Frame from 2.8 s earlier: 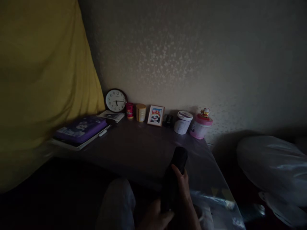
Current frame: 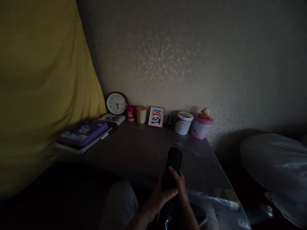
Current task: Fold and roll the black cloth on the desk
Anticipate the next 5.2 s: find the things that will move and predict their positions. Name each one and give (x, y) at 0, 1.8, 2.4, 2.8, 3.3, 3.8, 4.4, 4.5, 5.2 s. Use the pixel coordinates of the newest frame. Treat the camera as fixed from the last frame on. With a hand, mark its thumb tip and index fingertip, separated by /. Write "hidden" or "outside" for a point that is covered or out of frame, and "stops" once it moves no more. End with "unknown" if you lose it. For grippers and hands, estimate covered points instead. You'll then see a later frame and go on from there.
black folding umbrella: (170, 179) (162, 175) (164, 176) (165, 177) (166, 179) (168, 180) (170, 179) (171, 179) (167, 176)
left hand: (178, 189)/(171, 172) (165, 176)/(166, 181) (168, 183)/(168, 178) (169, 187)/(170, 175) (168, 191)/(169, 175) (175, 191)/(172, 172) (172, 197)/(168, 172) (170, 199)/(166, 174) (165, 178)/(167, 182)
right hand: (171, 167)/(170, 165) (182, 183)/(180, 182) (182, 177)/(177, 175) (175, 176)/(169, 173) (170, 178)/(164, 179) (169, 167)/(182, 159) (174, 159)/(178, 158) (176, 157)/(181, 157) (175, 159)/(170, 159)

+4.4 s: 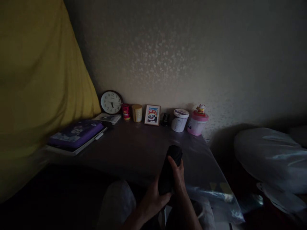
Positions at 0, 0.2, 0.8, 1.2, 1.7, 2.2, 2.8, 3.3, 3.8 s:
black folding umbrella: (167, 176) (168, 176) (164, 173) (162, 169) (159, 170) (159, 168) (162, 168) (160, 167) hidden
left hand: (169, 193)/(165, 169) (167, 196)/(163, 171) (161, 175)/(164, 179) (162, 176)/(154, 167) (160, 174)/(154, 166) (159, 172)/(155, 171) (157, 169)/(153, 169) (156, 172)/(146, 162) unknown
right hand: (170, 156)/(175, 155) (172, 154)/(177, 153) (171, 156)/(167, 156) (173, 153)/(172, 152) (165, 163)/(159, 155) (182, 166)/(179, 163) (177, 172)/(169, 172) (165, 167)/(158, 163) (191, 166)/(186, 160)

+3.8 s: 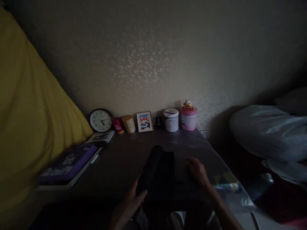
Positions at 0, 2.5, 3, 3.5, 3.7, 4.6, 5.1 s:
black folding umbrella: hidden (160, 163) (163, 167) (167, 169) (169, 169) stops

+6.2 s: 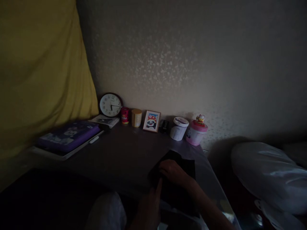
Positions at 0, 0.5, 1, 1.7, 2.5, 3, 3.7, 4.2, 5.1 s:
right hand: (161, 171)/(160, 171) (168, 156)/(168, 157) (172, 156)/(170, 155) (199, 184)/(190, 174) (170, 159)/(167, 156) (165, 159)/(162, 157) (164, 159)/(160, 156) (163, 158)/(160, 155) (169, 154)/(167, 151)

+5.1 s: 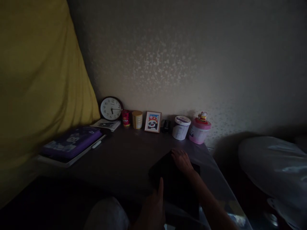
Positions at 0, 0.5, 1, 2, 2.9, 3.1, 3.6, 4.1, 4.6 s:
left hand: (161, 207)/(161, 180) (160, 209)/(161, 180) (163, 201)/(161, 180) (163, 200)/(160, 180) (161, 201)/(160, 174) (159, 203)/(169, 181) (160, 203)/(163, 182) stops
right hand: (172, 155)/(170, 152) (173, 154)/(171, 153) (209, 177)/(203, 170) (193, 173)/(190, 170) (165, 157)/(163, 156) (164, 158)/(162, 158) (164, 162)/(161, 161) (175, 158)/(172, 154) (165, 165)/(164, 167)

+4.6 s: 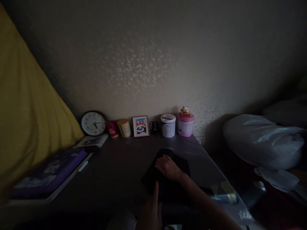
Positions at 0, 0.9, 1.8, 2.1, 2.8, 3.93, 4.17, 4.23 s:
right hand: (156, 167)/(157, 168) (172, 154)/(169, 149) (184, 172)/(183, 172) (185, 169)/(185, 165) (170, 156)/(170, 160) (157, 159)/(156, 162) (165, 169)/(162, 169) (166, 169)/(163, 167)

